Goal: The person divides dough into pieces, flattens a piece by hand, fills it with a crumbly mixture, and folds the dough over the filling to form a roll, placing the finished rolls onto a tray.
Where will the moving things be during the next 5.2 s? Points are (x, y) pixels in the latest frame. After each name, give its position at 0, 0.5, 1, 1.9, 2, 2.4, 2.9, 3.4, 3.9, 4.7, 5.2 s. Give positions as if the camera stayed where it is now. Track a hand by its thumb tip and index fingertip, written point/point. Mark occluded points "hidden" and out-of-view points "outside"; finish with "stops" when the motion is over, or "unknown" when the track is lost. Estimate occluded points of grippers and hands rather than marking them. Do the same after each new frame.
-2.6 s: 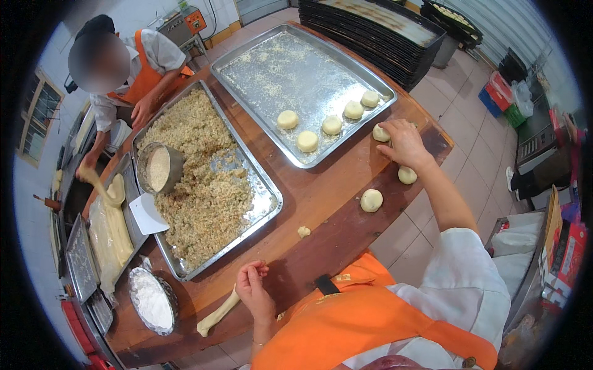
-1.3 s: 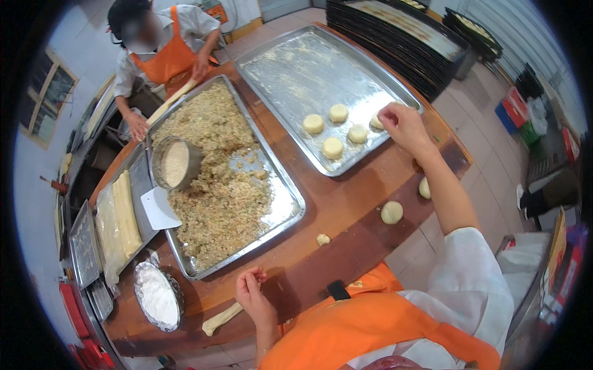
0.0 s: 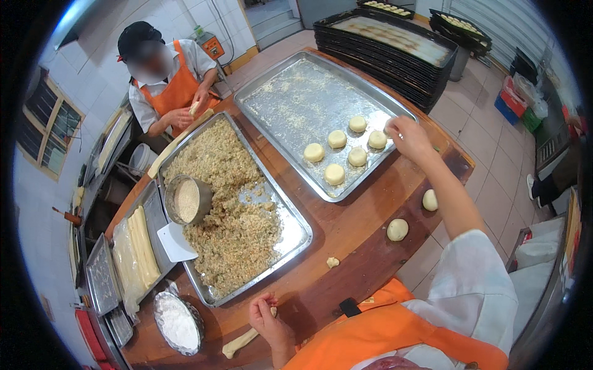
round dough bun: (430, 200) (423, 188) (375, 109) stops
round dough bun: (397, 229) (397, 229) (397, 229) (394, 226) (392, 225) (313, 132) (293, 139) stops
dough piece for a filled bun: hidden hidden hidden hidden hidden hidden hidden hidden hidden (273, 310) (287, 294)
left hand: (259, 299)/(269, 298) (268, 283)/(277, 281) (259, 292)/(269, 290) (270, 287)/(280, 284) (270, 290)/(279, 287) (257, 296)/(265, 291) (253, 301)/(262, 298) (240, 323)/(246, 318) (271, 322)/(258, 315) (271, 314)/(266, 311) (263, 322)/(247, 312)
right hand: (391, 137)/(390, 128) (416, 197)/(414, 179) (374, 116)/(369, 99) (394, 247)/(385, 230) (388, 233)/(383, 219) (311, 139)/(307, 125) (309, 96)/(308, 90) (300, 272)/(297, 271) (276, 316)/(260, 309) (266, 321)/(268, 323) (304, 293)/(278, 291)

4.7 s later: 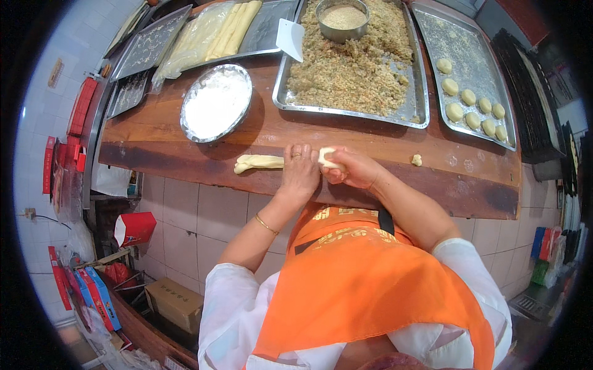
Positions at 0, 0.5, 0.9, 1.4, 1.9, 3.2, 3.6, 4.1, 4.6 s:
dough piece for a filled bun: (328, 157) (349, 155) (365, 155) (349, 169) (306, 158) hidden hidden (359, 178) hidden
left hand: (317, 162)/(314, 156) (311, 160)/(310, 137) (361, 161)/(354, 152) (327, 166)/(329, 152) (300, 169)/(301, 153) (354, 147)/(361, 131) (381, 166)/(386, 136) (392, 155)/(401, 132) (386, 172)/(387, 140)
right hand: (323, 158)/(318, 163) (371, 165)/(358, 142) (415, 171)/(414, 160) (360, 166)/(357, 159) (311, 167)/(306, 149) (360, 166)/(359, 152) (388, 145)/(390, 113) (438, 107)/(420, 97) (364, 81)/(373, 62)

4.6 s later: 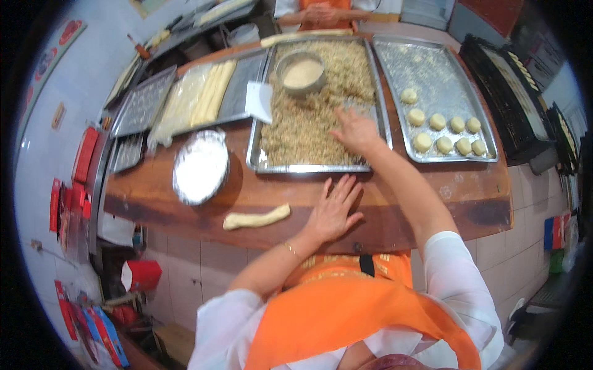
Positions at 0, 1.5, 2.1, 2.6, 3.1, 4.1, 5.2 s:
dough piece for a filled bun: hidden (331, 153) (334, 127) (326, 124) (331, 138) (327, 149) (344, 156)
left hand: (360, 215)/(358, 184) (330, 143)/(337, 139) (332, 120)/(340, 118) (309, 107)/(337, 103) (315, 117)/(326, 123) (316, 126)/(328, 128) (326, 145)/(346, 144)
right hand: (333, 130)/(340, 109) (368, 94)/(363, 110) (342, 129)/(340, 116) (332, 126)/(334, 114) (330, 140)/(326, 119) (322, 153)/(314, 128) (328, 150)/(321, 127)

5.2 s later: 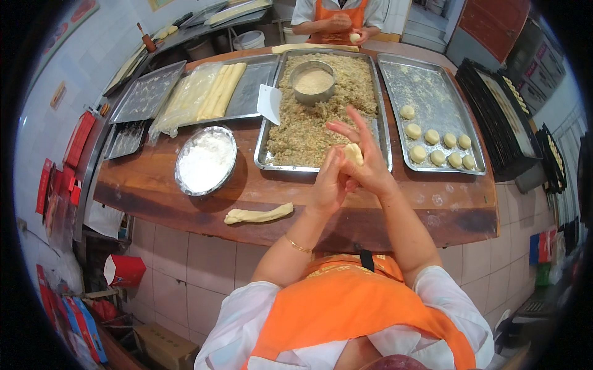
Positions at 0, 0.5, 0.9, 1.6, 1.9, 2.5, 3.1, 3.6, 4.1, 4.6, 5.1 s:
dough piece for a filled bun: (352, 157) (356, 165) (356, 162) (351, 168) (349, 173) (350, 172) (351, 174) (342, 171) (337, 167) (332, 171) (334, 177)
left hand: (334, 148)/(352, 149) (336, 150)/(355, 154) (340, 156)/(356, 155) (343, 163)/(356, 154) (339, 166)/(355, 159) (338, 169)/(358, 160) (344, 171)/(360, 169) (331, 162)/(349, 158) (319, 157)/(338, 153) (311, 161)/(333, 158) (320, 166)/(340, 159)
right hand: (340, 151)/(333, 131) (347, 149)/(329, 146) (358, 143)/(332, 141) (356, 150)/(330, 153) (355, 149)/(326, 155) (361, 147)/(329, 158) (359, 149)/(329, 165) (340, 155)/(335, 158) (351, 162)/(354, 156) (346, 168)/(347, 161) (344, 176)/(345, 170)

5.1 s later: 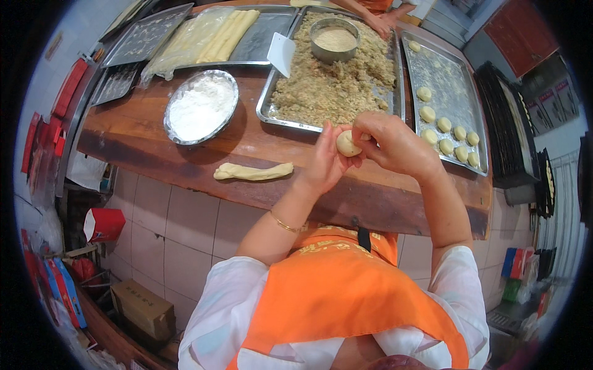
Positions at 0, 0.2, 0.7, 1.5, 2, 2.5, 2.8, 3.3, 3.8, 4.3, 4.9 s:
long dough strip: (253, 173) (253, 173) (253, 173) (253, 173) (253, 173) (253, 173) (253, 173) (253, 173) (254, 173) (258, 180) (285, 179)
dough piece for a filled bun: (348, 142) (348, 147) hidden hidden (331, 191) (332, 179) (372, 155) (445, 104) stops
left hand: (336, 128)/(358, 125) (356, 155)/(362, 134) (339, 203)/(347, 185) (346, 165)/(339, 143) (345, 164)/(339, 142) (326, 172)/(329, 165) (339, 138)/(359, 143) (307, 142)/(321, 143) (264, 184)/(261, 159) (272, 188)/(273, 177) (295, 182)/(297, 173)
right hand: (362, 144)/(365, 138) (362, 147)/(360, 139) (345, 197)/(340, 192) (375, 192)/(372, 181) (380, 193)/(376, 184) (356, 198)/(360, 174) (361, 169)/(369, 141) (437, 110)/(444, 99) (457, 103)/(457, 100) (285, 183)/(278, 166) (299, 181)/(298, 175)

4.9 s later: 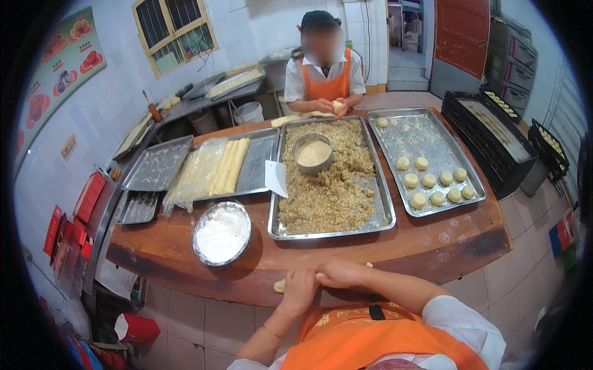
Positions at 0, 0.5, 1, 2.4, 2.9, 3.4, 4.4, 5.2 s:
short dough piece: hidden hidden hidden (354, 270) (356, 274) (361, 284) hidden hidden
left hand: (314, 281)/(314, 273) (318, 279)/(317, 272) (321, 279)/(320, 274) (338, 270)/(339, 263) (350, 281)/(355, 276) (376, 258)/(375, 237) (381, 270)/(378, 244) (380, 267)/(376, 246)
right hand: (315, 280)/(314, 275) (322, 278)/(323, 276) (326, 278)/(331, 278) (358, 264)/(359, 264) (382, 254)/(380, 248) (401, 246)/(397, 242) (347, 208)/(351, 190) (355, 172)/(349, 182)

